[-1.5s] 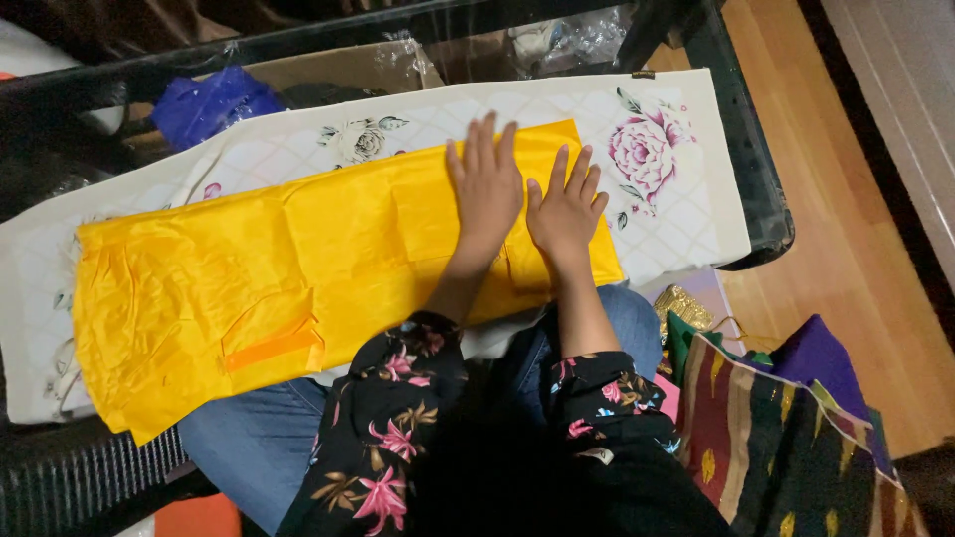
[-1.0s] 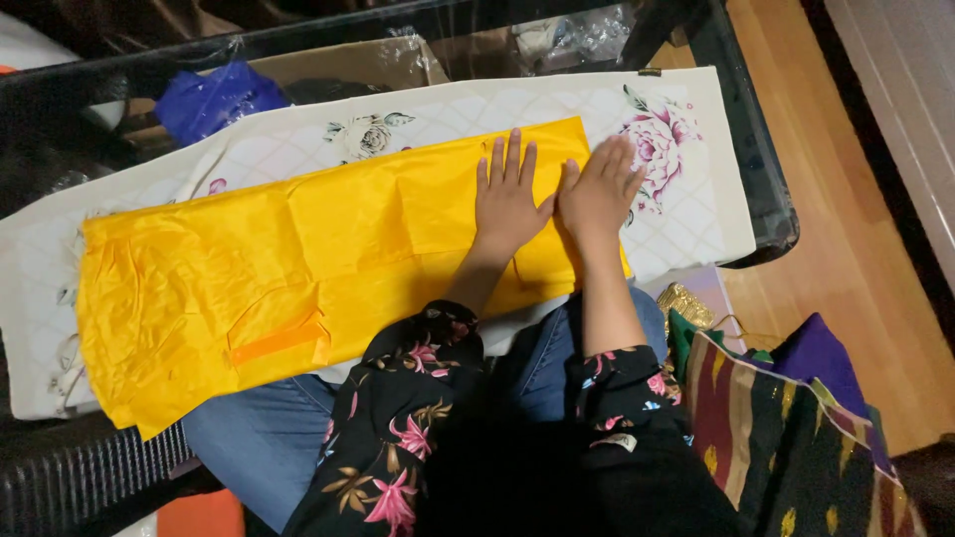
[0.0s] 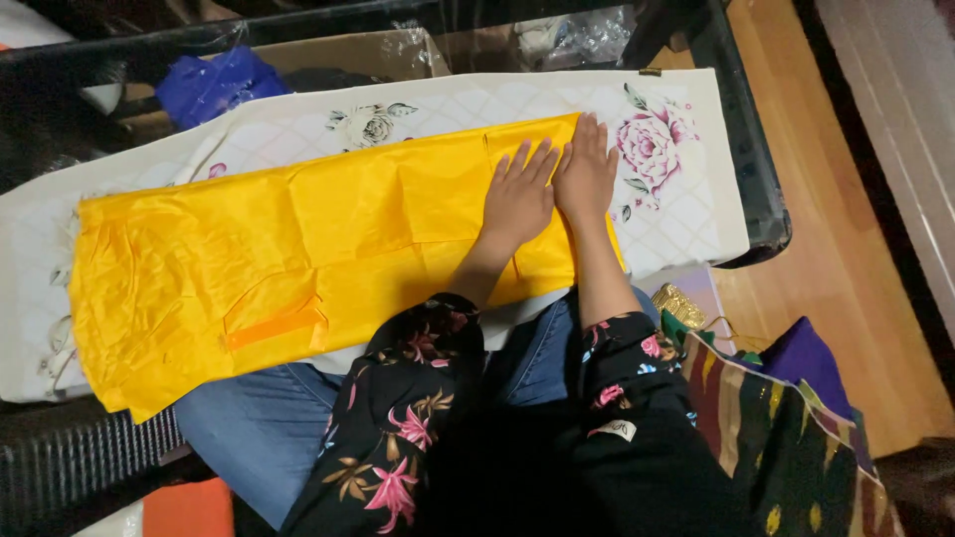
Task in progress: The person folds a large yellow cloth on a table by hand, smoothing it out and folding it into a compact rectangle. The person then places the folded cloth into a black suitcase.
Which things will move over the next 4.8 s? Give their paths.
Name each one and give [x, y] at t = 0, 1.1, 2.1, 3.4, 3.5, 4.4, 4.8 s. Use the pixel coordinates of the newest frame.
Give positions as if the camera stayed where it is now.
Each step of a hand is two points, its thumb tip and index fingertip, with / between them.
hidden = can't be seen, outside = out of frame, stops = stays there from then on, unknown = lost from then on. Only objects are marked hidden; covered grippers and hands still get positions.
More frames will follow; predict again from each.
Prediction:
yellow satin cloth: [334, 255] [335, 256] [334, 254] [333, 258] [334, 259] [340, 219] [341, 219]
left hand: [549, 191]/[558, 150] [546, 182]/[521, 142] [532, 173]/[523, 142] [532, 178]/[526, 147] [532, 176]/[525, 144] [538, 167]/[531, 130] [535, 168]/[528, 131]
right hand: [570, 146]/[583, 118] [594, 158]/[624, 127] [562, 189]/[585, 156] [546, 234]/[563, 201] [575, 189]/[591, 171] [585, 179]/[592, 184] [548, 155]/[558, 129]

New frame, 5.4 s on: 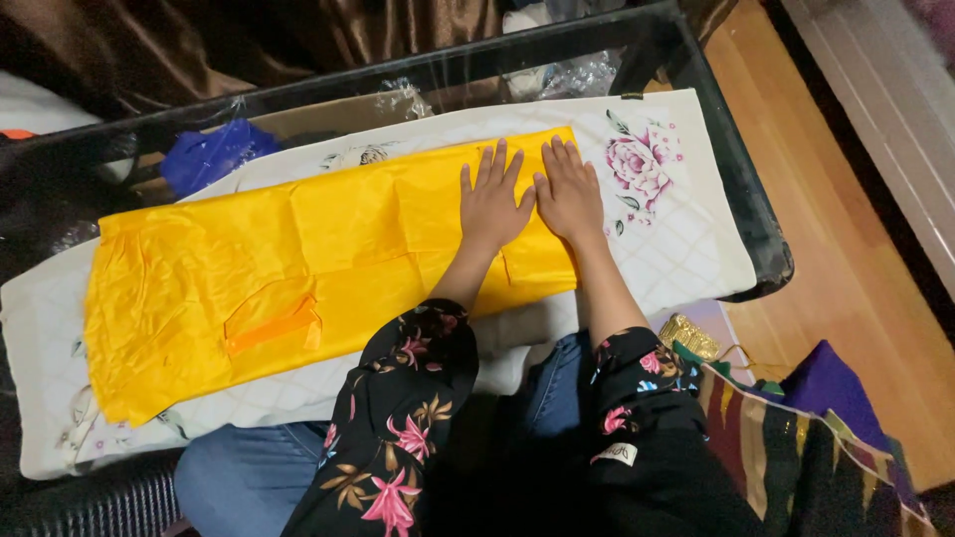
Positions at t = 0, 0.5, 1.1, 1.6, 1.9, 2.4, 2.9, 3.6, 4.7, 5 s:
yellow satin cloth: [345, 265] [346, 261] [353, 261] [351, 258] [348, 258] [347, 257] [321, 263] [306, 265] [301, 266] [293, 269]
left hand: [533, 188]/[520, 155] [525, 183]/[514, 152] [531, 236]/[523, 199] [517, 231]/[508, 196] [523, 232]/[510, 200] [522, 234]/[511, 204] [508, 226]/[494, 192] [489, 235]/[477, 204] [453, 154]/[457, 151] [409, 118]/[447, 133]
right hand: [539, 172]/[546, 146] [535, 172]/[540, 146] [535, 178]/[549, 150] [530, 186]/[541, 159] [560, 194]/[592, 164] [577, 182]/[573, 176] [531, 169]/[508, 147] [496, 214]/[486, 174] [500, 283]/[465, 243] [503, 294]/[458, 259]

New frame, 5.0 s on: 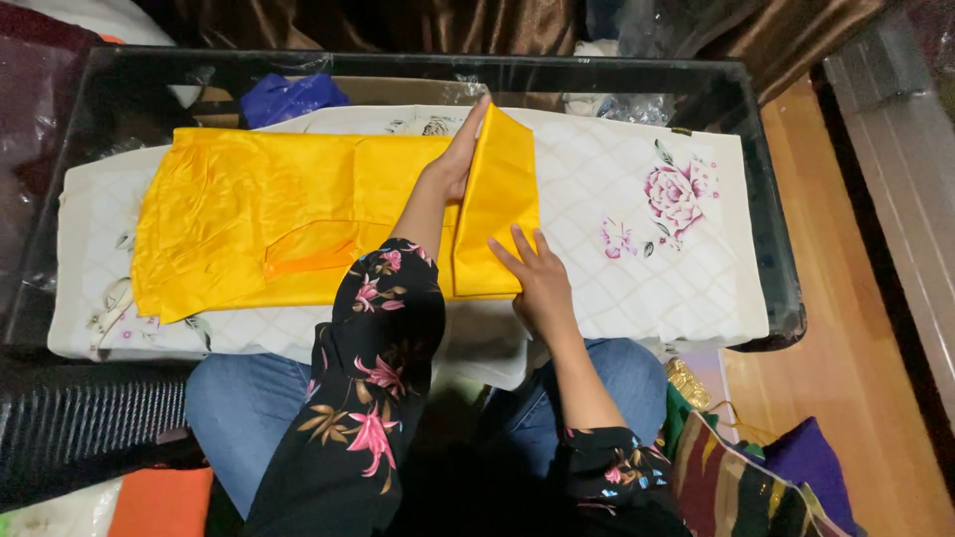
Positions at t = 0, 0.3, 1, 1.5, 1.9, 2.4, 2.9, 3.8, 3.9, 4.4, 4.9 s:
left hand: [481, 98]/[507, 125] [468, 100]/[491, 105] [472, 175]/[474, 127] [491, 188]/[492, 159] [481, 188]/[470, 161] [482, 196]/[496, 168] [457, 176]/[446, 140] [522, 238]/[497, 188] [522, 237]/[497, 189] [495, 220]/[496, 190] [480, 215]/[473, 181]
right hand: [527, 285]/[493, 241] [523, 283]/[493, 246] [499, 283]/[492, 251] [496, 282]/[500, 244] [502, 277]/[510, 235] [483, 233]/[488, 200] [495, 230]/[513, 200] [506, 183]/[497, 160] [507, 178]/[502, 152] [495, 202]/[498, 179] [530, 222]/[556, 202]

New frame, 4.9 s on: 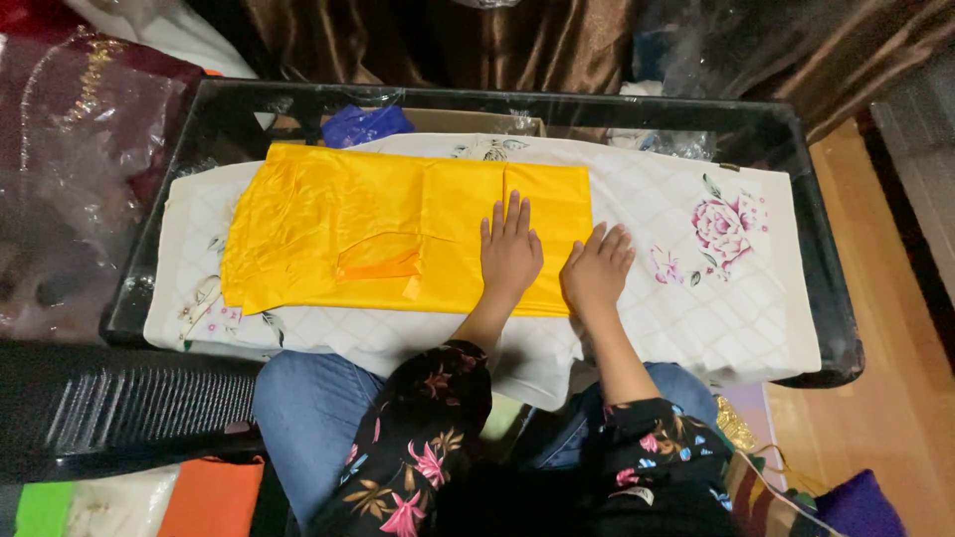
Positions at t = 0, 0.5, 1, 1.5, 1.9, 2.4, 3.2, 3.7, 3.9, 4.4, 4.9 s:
yellow satin cloth: [412, 231] [414, 231] [410, 238] [413, 232] [404, 226] [426, 217] [413, 213] [405, 214] [404, 216] [402, 212] [400, 209]
left hand: [532, 234]/[526, 202] [535, 251]/[536, 219] [527, 264]/[520, 252] [559, 316]/[532, 253] [528, 295]/[514, 246] [488, 313]/[497, 291] [441, 301]/[421, 314] [409, 299]/[398, 308] [417, 306]/[412, 327] [439, 302]/[412, 273] [490, 285]/[454, 240]
right hand: [579, 243]/[604, 225] [555, 248]/[574, 225] [566, 253]/[600, 226] [565, 242]/[595, 220] [558, 236]/[548, 217] [551, 248]/[600, 190] [547, 221]/[549, 215] [521, 207]/[528, 213] [519, 210]/[527, 215] [507, 212]/[520, 205] [455, 243]/[452, 210]

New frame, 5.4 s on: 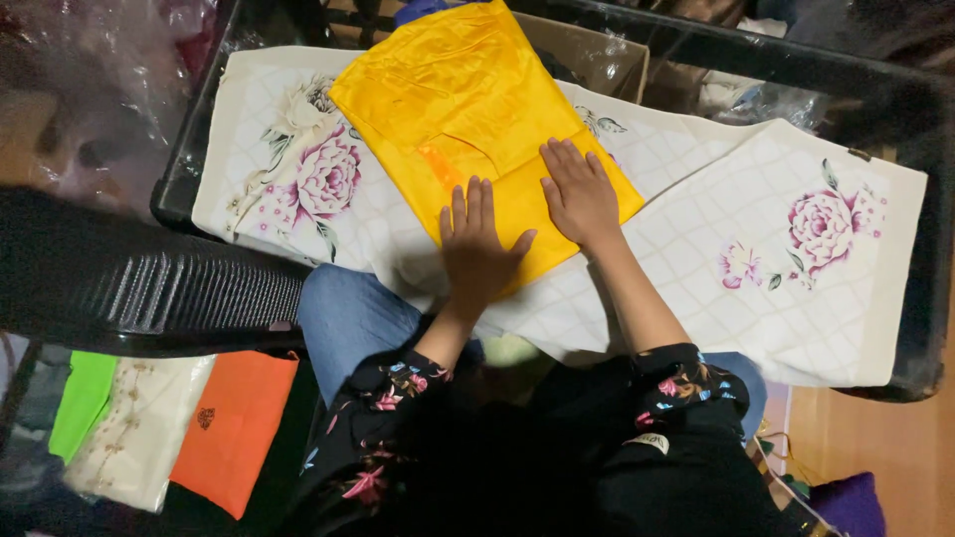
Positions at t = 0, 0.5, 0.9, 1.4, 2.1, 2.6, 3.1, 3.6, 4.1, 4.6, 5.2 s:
yellow satin cloth: [476, 142] [473, 143] [474, 136] [478, 148] [480, 149] [498, 145] [519, 148] [514, 156] [507, 155] [504, 157] [511, 149]
left hand: [534, 235]/[489, 183] [515, 230]/[466, 187] [535, 247]/[528, 198] [536, 284]/[520, 238] [484, 283]/[500, 256] [493, 240]/[491, 234] [460, 182]/[450, 187] [457, 190]/[449, 205] [459, 191]/[446, 200] [458, 203]/[430, 200] [528, 184]/[518, 146]
right hand: [545, 180]/[544, 148] [586, 156]/[598, 120] [527, 203]/[523, 172] [562, 195]/[566, 162] [602, 219]/[590, 196] [661, 200]/[700, 155] [617, 180]/[620, 173] [613, 173]/[614, 192] [589, 128]/[614, 86] [571, 137]/[580, 125] [535, 154]/[541, 114]

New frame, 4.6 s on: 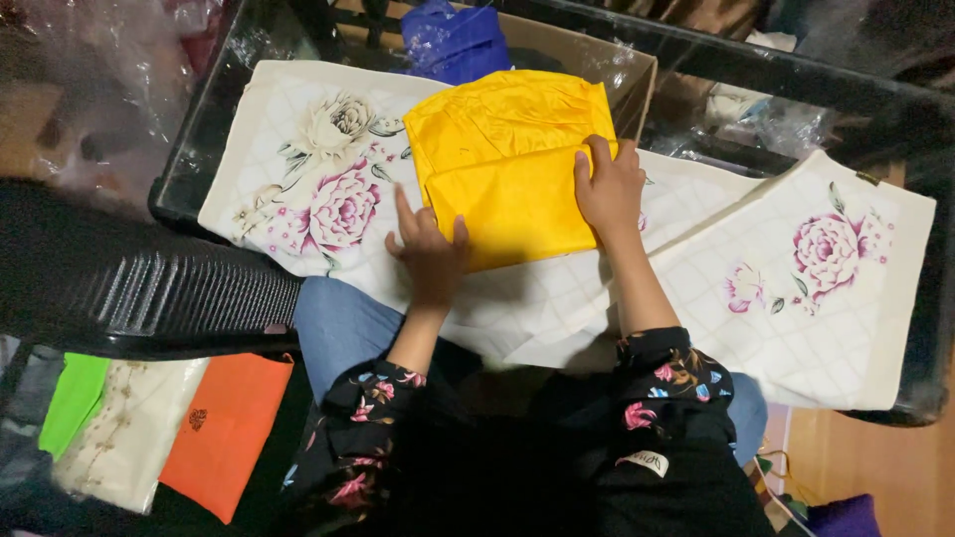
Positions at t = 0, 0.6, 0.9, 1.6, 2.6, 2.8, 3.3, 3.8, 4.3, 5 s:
yellow satin cloth: [510, 169] [518, 161] [522, 164] [514, 169] [517, 159] [515, 145] [516, 114] [517, 111] [516, 89] [549, 196]
left hand: [462, 214]/[434, 209] [534, 196]/[525, 158] [524, 195]/[514, 156] [428, 248]/[467, 200] [427, 205]/[454, 180] [432, 184]/[435, 176] [434, 129]/[419, 142] [509, 173]/[524, 113] [500, 116]/[524, 84] [547, 247]/[568, 217]
right hand: [579, 151]/[588, 139] [542, 168]/[549, 127] [547, 181]/[545, 145] [559, 172]/[565, 141] [599, 218]/[598, 168] [608, 196]/[597, 164] [597, 122]/[601, 142] [601, 125]/[606, 135] [623, 119]/[643, 100] [609, 214]/[641, 165]

